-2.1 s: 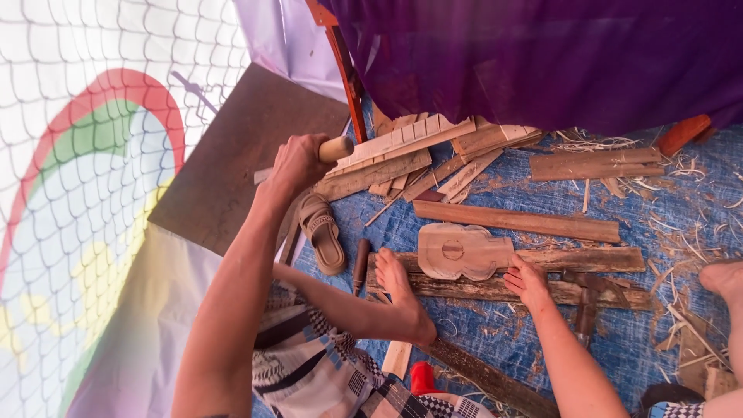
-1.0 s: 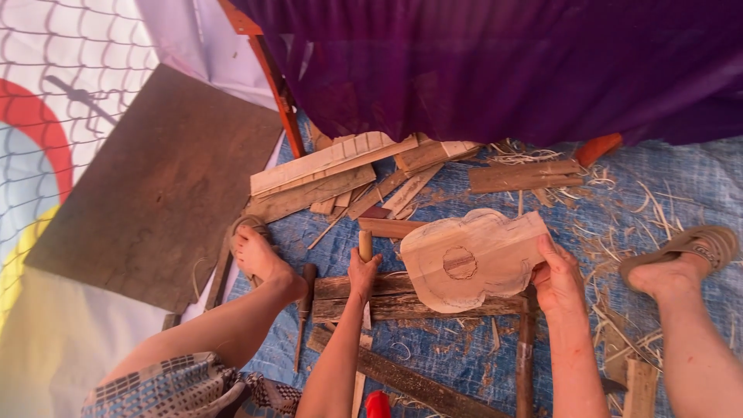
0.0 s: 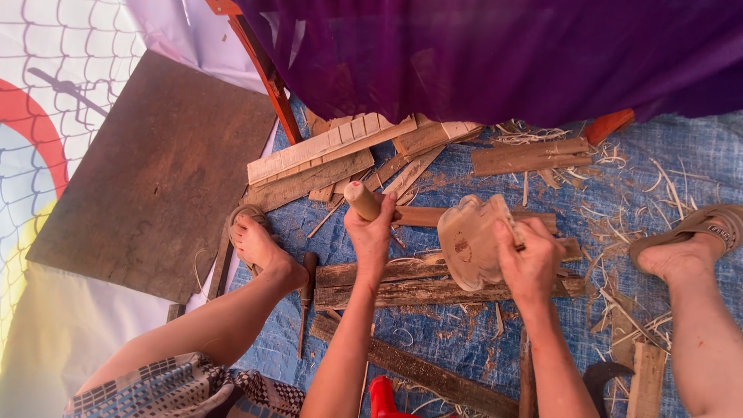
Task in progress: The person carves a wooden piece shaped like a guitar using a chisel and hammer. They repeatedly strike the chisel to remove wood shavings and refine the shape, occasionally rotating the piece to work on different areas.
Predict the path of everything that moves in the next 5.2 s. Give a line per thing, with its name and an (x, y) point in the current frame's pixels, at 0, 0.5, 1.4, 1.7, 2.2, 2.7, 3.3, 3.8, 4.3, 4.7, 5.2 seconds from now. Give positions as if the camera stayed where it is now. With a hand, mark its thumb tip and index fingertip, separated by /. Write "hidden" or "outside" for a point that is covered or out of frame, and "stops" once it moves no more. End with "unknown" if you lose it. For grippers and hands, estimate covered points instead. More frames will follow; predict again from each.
guitar-shaped wooden piece: (474, 242) (466, 250) (462, 236) (461, 239) (451, 235) (465, 255) (474, 250) (446, 267) (440, 269) stops
chisel with light wooden handle: (374, 217) (415, 228) (414, 233) (415, 225) (433, 242) (391, 219) (387, 238) stops
claw hammer: (528, 366) (528, 366) (528, 366) (528, 366) (528, 366) (528, 366) (528, 366) (541, 335) (481, 294) (463, 288) (457, 286)
left hand: (397, 193)/(392, 200) (463, 214)/(452, 227) (439, 239)/(433, 245) (439, 219)/(438, 234) (463, 246)/(452, 253) (397, 235)/(379, 205) (444, 257)/(440, 247) (424, 266)/(418, 264) (410, 261)/(404, 259) stops
right hand: (499, 223)/(502, 243) (479, 235)/(486, 253) (480, 231)/(492, 251) (474, 229)/(485, 248) (474, 228)/(483, 243) (516, 255)/(514, 255) (536, 251)/(530, 250) (519, 327)/(532, 325) (473, 312)/(481, 299) (458, 303)/(468, 285) (454, 303)/(462, 287)

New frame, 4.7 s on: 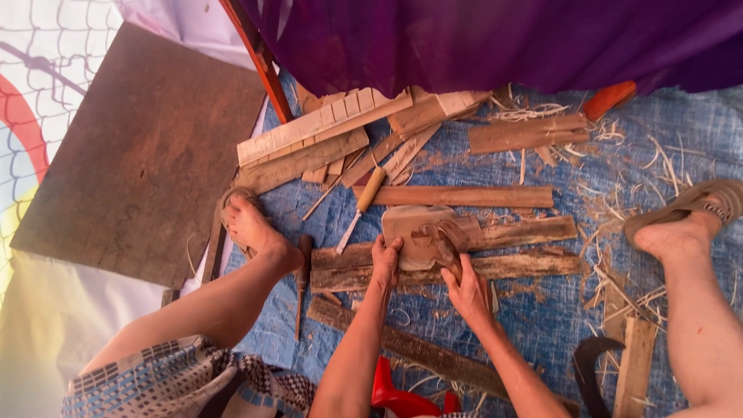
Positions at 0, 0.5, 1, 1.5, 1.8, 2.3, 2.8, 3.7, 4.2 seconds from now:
guitar-shaped wooden piece: (425, 237) (425, 241) (429, 252) (448, 257) stops
chisel with dark handle: (302, 282) (302, 282) (302, 282) (302, 282) (302, 282) (310, 263) (319, 252) (384, 219) (400, 222)
claw hammer: (448, 254) (444, 254) (522, 270) (534, 299) (538, 304) (535, 304) (534, 314) (531, 311) (532, 306)
rough weathered wooden plank: (441, 274) (441, 274) (441, 274) (445, 269) (450, 263) (457, 269) stops
rough weathered wooden plank: (442, 244) (442, 244) (442, 244) (444, 238) (452, 236) (460, 244) stops
left hand: (399, 237)/(394, 235) (397, 238)/(393, 237) (397, 251)/(394, 246) (369, 268)/(358, 274) (363, 256)/(361, 254) (313, 280)/(303, 260) (337, 262)/(325, 250) (406, 205)/(397, 213) (423, 213)/(414, 222)
right hand: (446, 273)/(455, 257) (441, 273)/(450, 259) (507, 260)/(513, 261) (526, 273)/(531, 281) (527, 274)/(532, 283) (521, 272)/(525, 278) (514, 281)/(514, 285) (509, 281)/(512, 287) (508, 285)/(512, 287)

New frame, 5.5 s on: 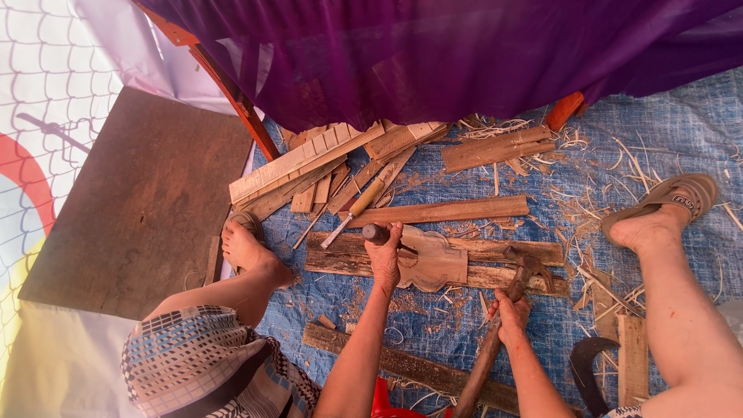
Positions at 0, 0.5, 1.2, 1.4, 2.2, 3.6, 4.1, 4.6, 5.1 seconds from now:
chisel with dark handle: (387, 239) (387, 239) (391, 240) (402, 236) (425, 241) (426, 241) (429, 247) stops
claw hammer: (510, 302) (510, 302) (511, 301) (515, 303) (481, 256) (491, 261) (482, 259) (477, 260) (478, 253)
left hand: (400, 223)/(392, 234) (400, 223)/(391, 233) (407, 225)/(399, 234) (424, 225)/(417, 229) (438, 235)/(433, 235) (452, 242)/(442, 235) (454, 243)/(444, 237) (453, 249)/(445, 244) (451, 251)/(442, 246)
right hand: (494, 288)/(500, 293) (495, 288)/(500, 293) (496, 290)/(500, 293) (499, 294)/(507, 292) (476, 268)/(476, 248) (478, 276)/(488, 258) (482, 272)/(481, 262) (484, 269)/(478, 259) (483, 270)/(484, 254)

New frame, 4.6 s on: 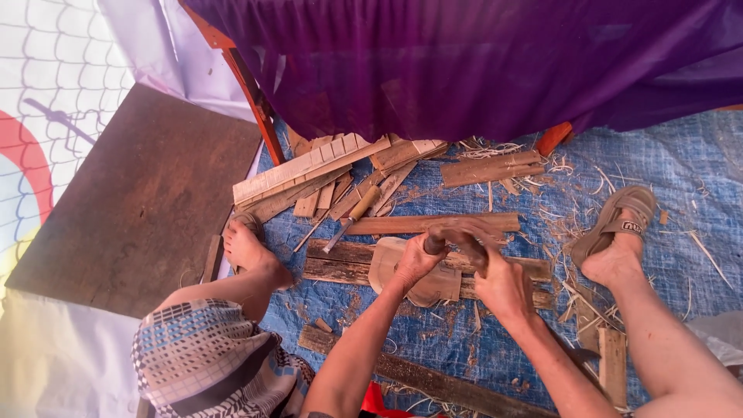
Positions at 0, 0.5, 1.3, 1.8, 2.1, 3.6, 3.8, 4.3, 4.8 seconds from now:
guitar-shaped wooden piece: (423, 275) (423, 275) (423, 275) (423, 275) (423, 275) (423, 275) (413, 275) (404, 262) (419, 261)
chisel with dark handle: (428, 251) (427, 251) (427, 253) (425, 252) (424, 253) (424, 249) (428, 243) (457, 227) (461, 231)
claw hammer: (478, 257) (479, 251) (532, 255) (481, 267) (534, 254) (476, 305) (455, 301) stops
left hand: (451, 250)/(443, 246) (450, 252)/(441, 247) (449, 256)/(440, 251) (447, 258)/(438, 251) (444, 256)/(434, 250) (445, 257)/(435, 249) (448, 254)/(438, 245) (468, 239)/(460, 232) (470, 244)/(461, 231)
right hand: (485, 265)/(480, 256) (484, 267)/(485, 253) (496, 265)/(502, 255) (490, 279)/(494, 266) (515, 261)/(521, 253) (459, 291)/(466, 295) (437, 293)/(448, 293) (434, 292)/(443, 296) (613, 188)/(595, 203)

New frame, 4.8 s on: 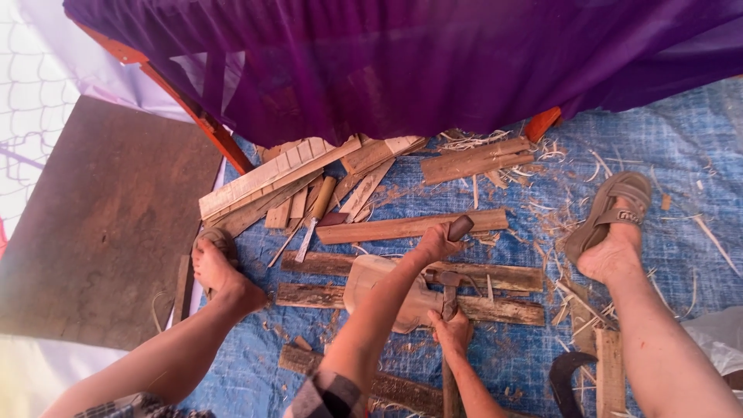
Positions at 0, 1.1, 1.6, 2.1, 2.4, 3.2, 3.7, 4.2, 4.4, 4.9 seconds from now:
guitar-shaped wooden piece: (397, 296) (410, 281) (401, 270) (401, 270) (401, 270) (401, 270) (401, 270) (401, 270) (401, 270) (383, 247)
chisel with dark handle: (453, 233) (412, 241) (425, 232) (428, 237) (426, 240) (420, 241) (424, 243) (422, 242) (423, 240) (417, 230)
claw hammer: (449, 313) (473, 291) (480, 281) (485, 254) (559, 254) (487, 252) (529, 263) (506, 263) (487, 286) (438, 268)
left hand: (462, 247)/(453, 233) (436, 242)/(426, 238) (441, 241)/(438, 233) (443, 246)/(440, 239) (440, 244)/(437, 236) (438, 250)/(434, 242) (436, 252)/(432, 243) (437, 253)/(431, 242) (442, 251)/(435, 235) (433, 239)/(427, 227)
right hand: (614, 190)/(594, 205) (455, 279)/(465, 272) (461, 283)/(471, 283) (490, 259)/(491, 258) (513, 253)/(513, 255) (481, 263)/(481, 257) (498, 268)/(498, 273) (488, 281)/(495, 272) (474, 291)/(483, 286) (420, 255)/(435, 261)

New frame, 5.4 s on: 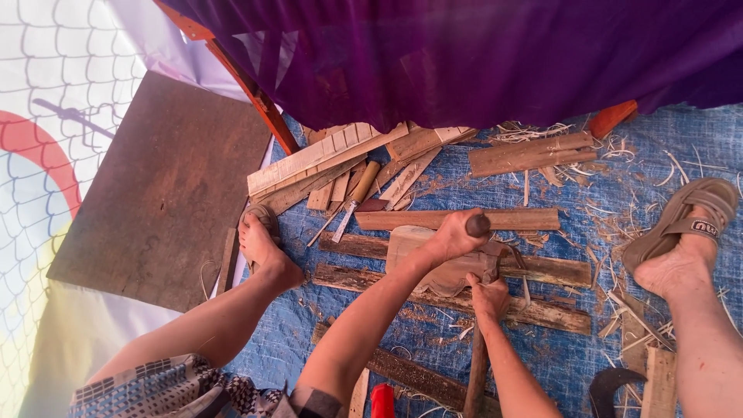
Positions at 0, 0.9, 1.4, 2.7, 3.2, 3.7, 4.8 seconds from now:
guitar-shaped wooden piece: (434, 265) (447, 257) (429, 275) (418, 285) (418, 285) (415, 287) (416, 278)
chisel with dark handle: (472, 229) (504, 198) (463, 219) (428, 252) (429, 257) (410, 246) (303, 239)
claw hammer: (488, 288) (483, 292) (485, 298) (525, 283) (542, 301) (538, 281) (509, 339)
left hand: (492, 241)/(486, 227) (514, 204)/(502, 199) (492, 223)/(479, 207) (449, 257)/(442, 251) (450, 264)/(443, 256) (435, 247)/(426, 246) (270, 209)/(285, 228)
right hand: (469, 274)/(485, 283) (467, 274)/(483, 281) (470, 280)/(476, 289) (498, 290)/(497, 298) (496, 296)/(503, 300) (522, 288)/(529, 278) (496, 331)/(516, 330)

